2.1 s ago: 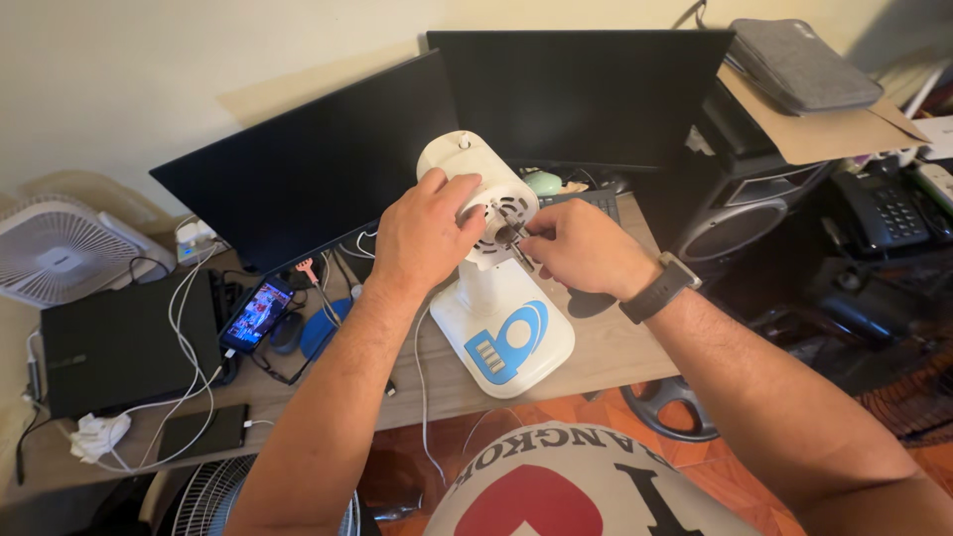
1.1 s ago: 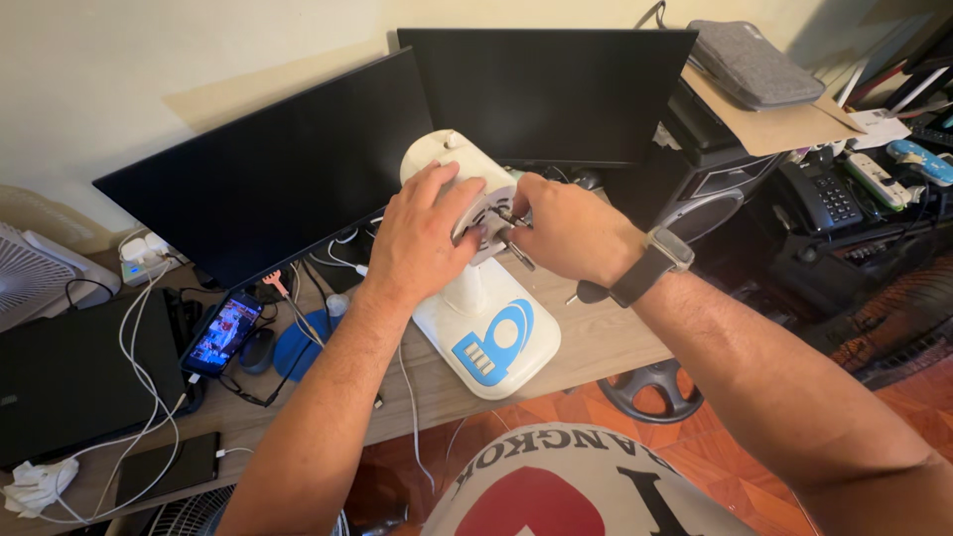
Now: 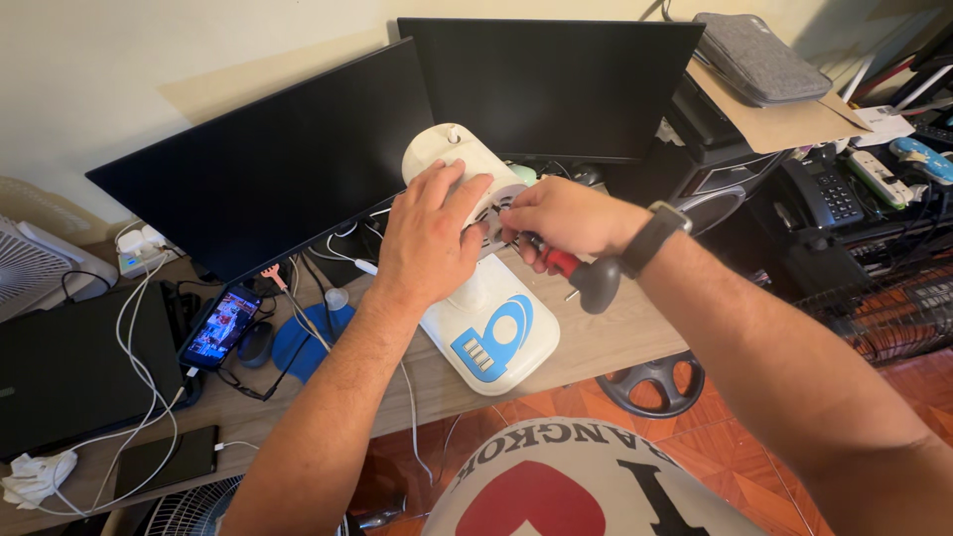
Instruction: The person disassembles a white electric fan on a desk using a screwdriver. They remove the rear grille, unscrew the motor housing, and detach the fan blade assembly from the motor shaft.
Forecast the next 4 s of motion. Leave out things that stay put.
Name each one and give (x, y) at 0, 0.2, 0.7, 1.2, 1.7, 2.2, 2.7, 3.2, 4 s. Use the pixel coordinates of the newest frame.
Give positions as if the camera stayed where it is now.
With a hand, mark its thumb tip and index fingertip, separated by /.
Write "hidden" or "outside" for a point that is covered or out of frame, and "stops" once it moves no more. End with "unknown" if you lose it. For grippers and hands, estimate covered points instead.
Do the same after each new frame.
red and black screwdriver: (560, 261) (561, 260) (570, 268) (593, 342) (600, 315) (613, 269) (626, 243) (614, 282) (586, 290)
white desk fan body with blue panel: (476, 265) (477, 266) (482, 270) (485, 256) (486, 246) (482, 262) stops
small metal screw: hidden hidden hidden hidden hidden hidden (603, 179) (631, 148) (644, 199)
left hand: (480, 230)/(487, 177) (483, 230)/(488, 177) (485, 228)/(499, 175) (481, 239)/(495, 189) (481, 231)/(490, 189) (498, 243)/(489, 190) (635, 278)/(592, 242) (614, 303)/(589, 255) (588, 314)/(588, 288)
right hand: (506, 216)/(513, 244) (505, 211)/(505, 240) (524, 221)/(518, 243) (581, 344)/(585, 345) (509, 302)/(511, 299) (608, 209)/(603, 220) (622, 167)/(608, 178) (652, 138)/(638, 149) (651, 208)/(638, 189)

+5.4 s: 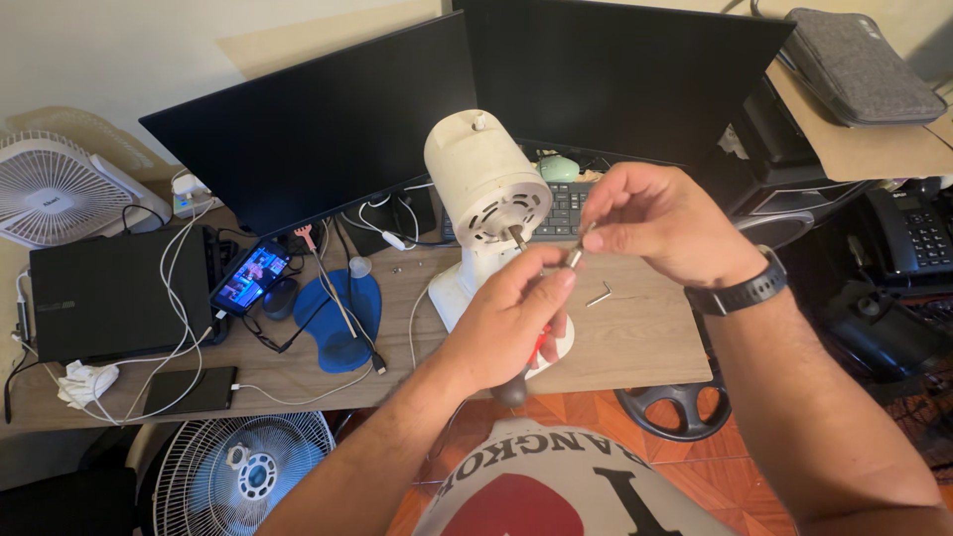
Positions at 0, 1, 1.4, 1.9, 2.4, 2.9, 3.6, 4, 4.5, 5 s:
red and black screwdriver: (539, 335) (521, 328) (540, 304) (546, 277) (546, 258) (545, 263) (555, 260) (563, 256) stops
round white slotted motor cover: (505, 217) (505, 217) (505, 217) (505, 217) (505, 217) (505, 217) (512, 199) (517, 199) stops
small metal screw: (590, 228) (537, 207) hidden hidden hidden hidden hidden hidden hidden hidden
left hand: (563, 276)/(576, 276) (514, 227)/(534, 235) (485, 215)/(506, 214) (504, 208)/(523, 214) (503, 203)/(526, 203) (506, 211)/(528, 207) (492, 222)/(469, 159) (492, 218)/(481, 170) (481, 216)/(471, 190) (486, 213)/(482, 180)
right hand: (594, 242)/(598, 217) (541, 239)/(531, 197) (558, 382)/(552, 321) (551, 347)/(551, 292) (555, 318)/(558, 268) (550, 316)/(555, 270) (560, 318)/(564, 268) (569, 310)/(573, 263) (565, 318)/(569, 269) (572, 309)/(576, 262)

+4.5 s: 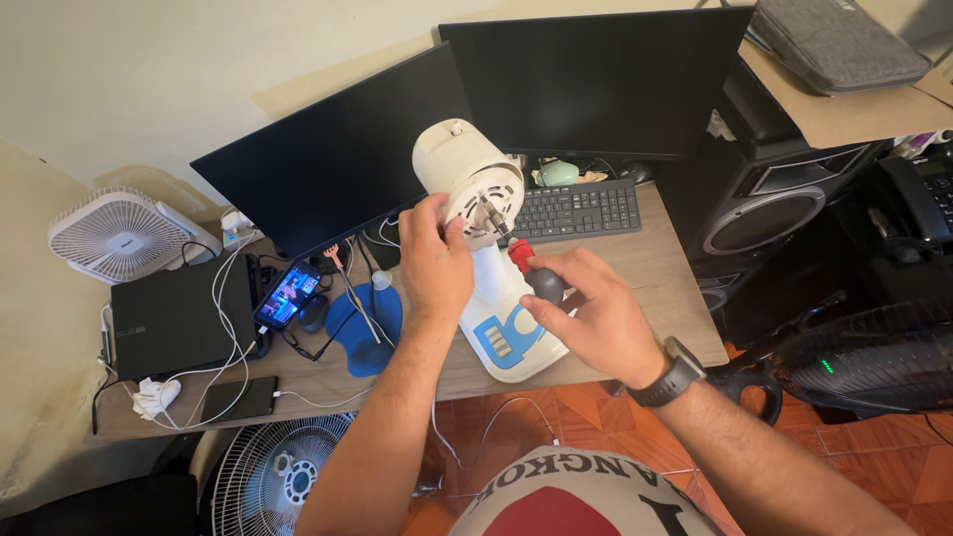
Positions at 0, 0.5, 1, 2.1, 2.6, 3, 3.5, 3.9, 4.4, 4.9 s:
red and black screwdriver: (521, 255) (524, 249) (518, 256) (534, 276) (527, 275) (536, 298) (525, 251) stops
round white slotted motor cover: (487, 204) (486, 204) (485, 211) (490, 211) (482, 226) (490, 228) (481, 201) (484, 202) (485, 201) (499, 203)
left hand: (458, 224)/(446, 201) (459, 220)/(450, 191) (456, 228)/(444, 204) (466, 237)/(463, 206) (459, 235)/(455, 208) (483, 241)/(484, 214) (470, 208)/(464, 182) (467, 202)/(455, 179) (466, 199)/(462, 176) (473, 203)/(477, 161)
right hand: (526, 306)/(528, 262) (533, 298)/(533, 256) (525, 309)/(526, 265) (549, 327)/(547, 287) (546, 322)/(543, 283) (544, 356)/(545, 308) (535, 300)/(537, 259) stops

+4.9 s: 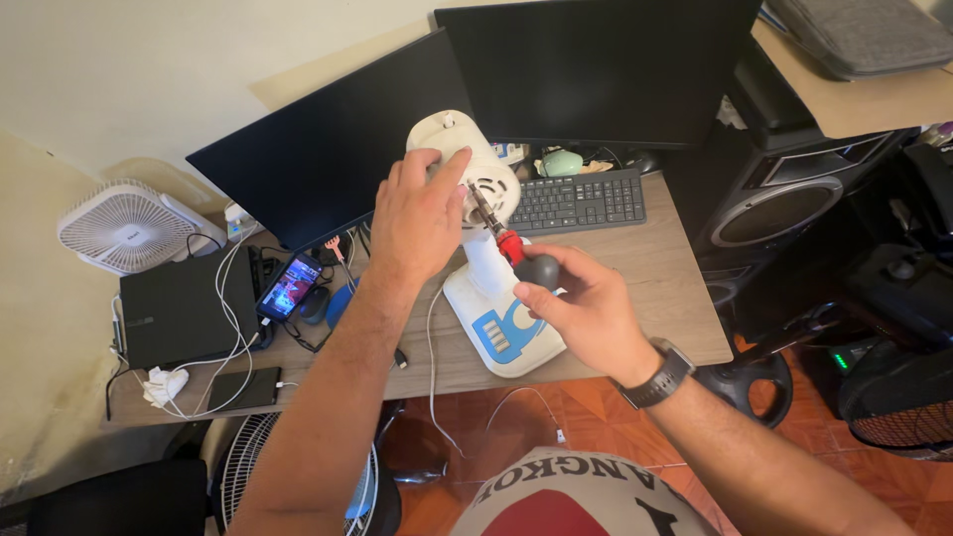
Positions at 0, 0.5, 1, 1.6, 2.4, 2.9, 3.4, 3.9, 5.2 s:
red and black screwdriver: (511, 246) (510, 241) (515, 244) (530, 234) (529, 243) (526, 235) (570, 247) (543, 249) (505, 237)
white desk fan body with blue panel: (482, 250) (487, 256) (493, 254) (500, 251) (500, 249) (499, 255) (502, 249) (479, 250) (472, 247)
left hand: (464, 196)/(468, 152) (465, 194)/(465, 153) (468, 193)/(478, 150) (472, 187)/(472, 152) (482, 198)/(481, 144) (475, 192)/(483, 147) (475, 193)/(481, 146) (478, 196)/(483, 146) (486, 195)/(491, 140)
right hand: (521, 293)/(522, 254) (517, 294)/(516, 247) (520, 294)/(524, 249) (537, 278)/(543, 240) (529, 289)/(537, 246) (525, 287)/(531, 243) (576, 203)/(576, 199) (502, 204)/(514, 187) (500, 185)/(516, 185)

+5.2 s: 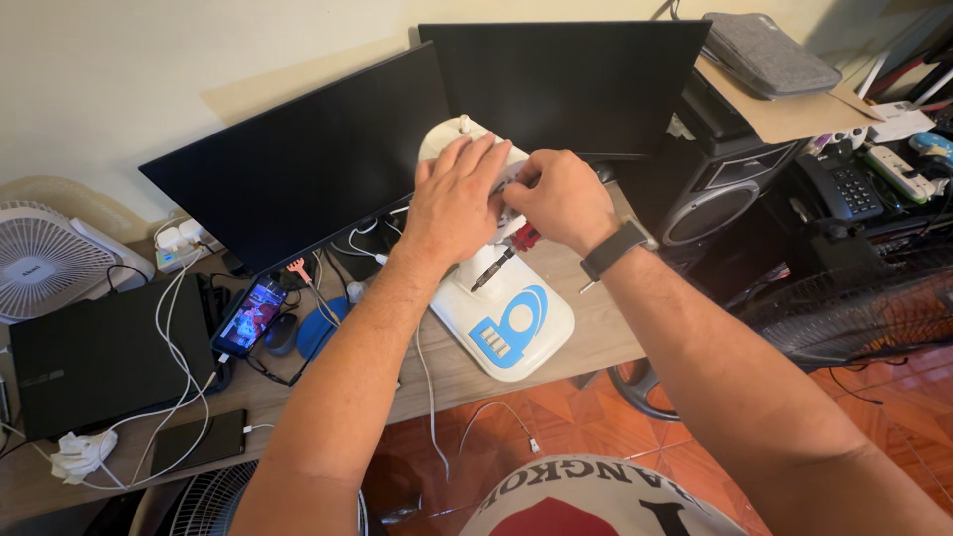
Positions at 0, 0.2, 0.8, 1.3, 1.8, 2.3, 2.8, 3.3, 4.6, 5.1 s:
red and black screwdriver: (521, 241) (542, 243) (569, 241) (575, 236) (561, 245) (555, 243) (552, 244) (555, 253) (571, 204) (571, 310)
white desk fan body with blue panel: (485, 256) (484, 254) (529, 218) (536, 216) (535, 209) (533, 211) (537, 210) (536, 211) (544, 200) (531, 209)
round white slotted motor cover: (509, 194) (511, 195) (501, 178) (500, 174) (500, 168) (502, 167) (509, 164) (504, 167) (524, 172) (510, 183)
small metal screw: hidden hidden (538, 197) (530, 203) (524, 209) (517, 208) (513, 209) hidden hidden hidden
left hand: (499, 202)/(503, 149) (494, 197)/(498, 148) (487, 175)/(487, 130) (489, 165)/(480, 126) (486, 158)/(474, 124) (490, 153)/(476, 116) (496, 152)/(488, 121) (488, 157)/(476, 127) (505, 167)/(491, 138) (489, 179)/(481, 152)
right hand: (514, 191)/(526, 192) (535, 195)/(537, 199) (546, 202)/(546, 204) (544, 205)/(543, 206) (531, 213)/(529, 216) (524, 211)/(521, 214) (522, 214)/(519, 216) (527, 221)/(526, 224) (534, 187)/(538, 181) (554, 288)/(559, 288)

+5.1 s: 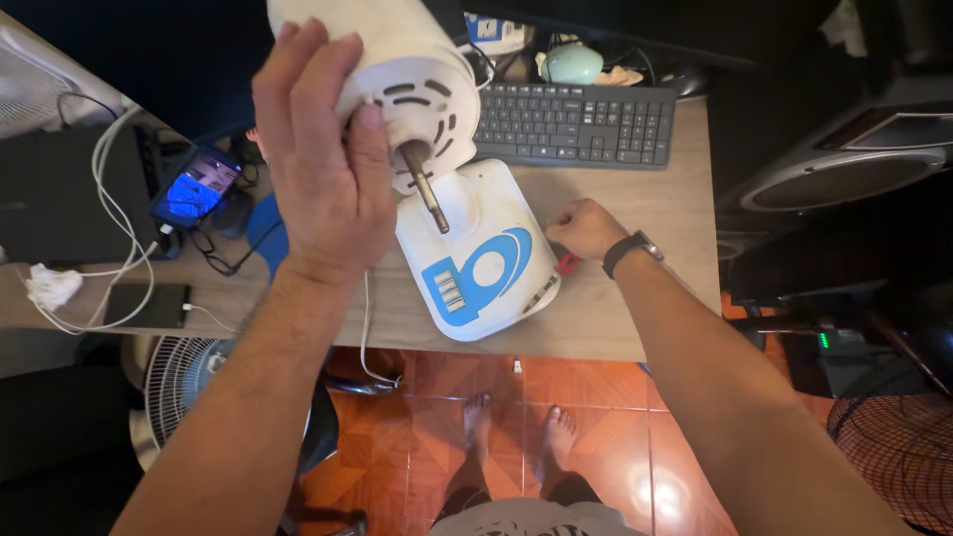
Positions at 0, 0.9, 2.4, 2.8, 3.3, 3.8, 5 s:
red and black screwdriver: (564, 268) (588, 276) hidden hidden hidden hidden hidden
white desk fan body with blue panel: (439, 176) (448, 169) (481, 171) (479, 167) (478, 165) (474, 165) (468, 159)
round white slotted motor cover: (408, 125) (431, 129) (443, 100) (442, 97) (445, 104) (444, 102) (433, 101)
left hand: (371, 112)/(351, 62) (409, 177)/(350, 38) (402, 108)/(379, 21) (402, 110)/(377, 17) (401, 101)/(386, 24) (388, 93)/(387, 26) (378, 74)/(356, 17)
right hand: (552, 236)/(561, 235) (477, 136)/(483, 44) (486, 108)/(506, 23) (486, 113)/(507, 27) (491, 120)/(502, 64) (485, 77)/(499, 37) (451, 160)/(456, 104)

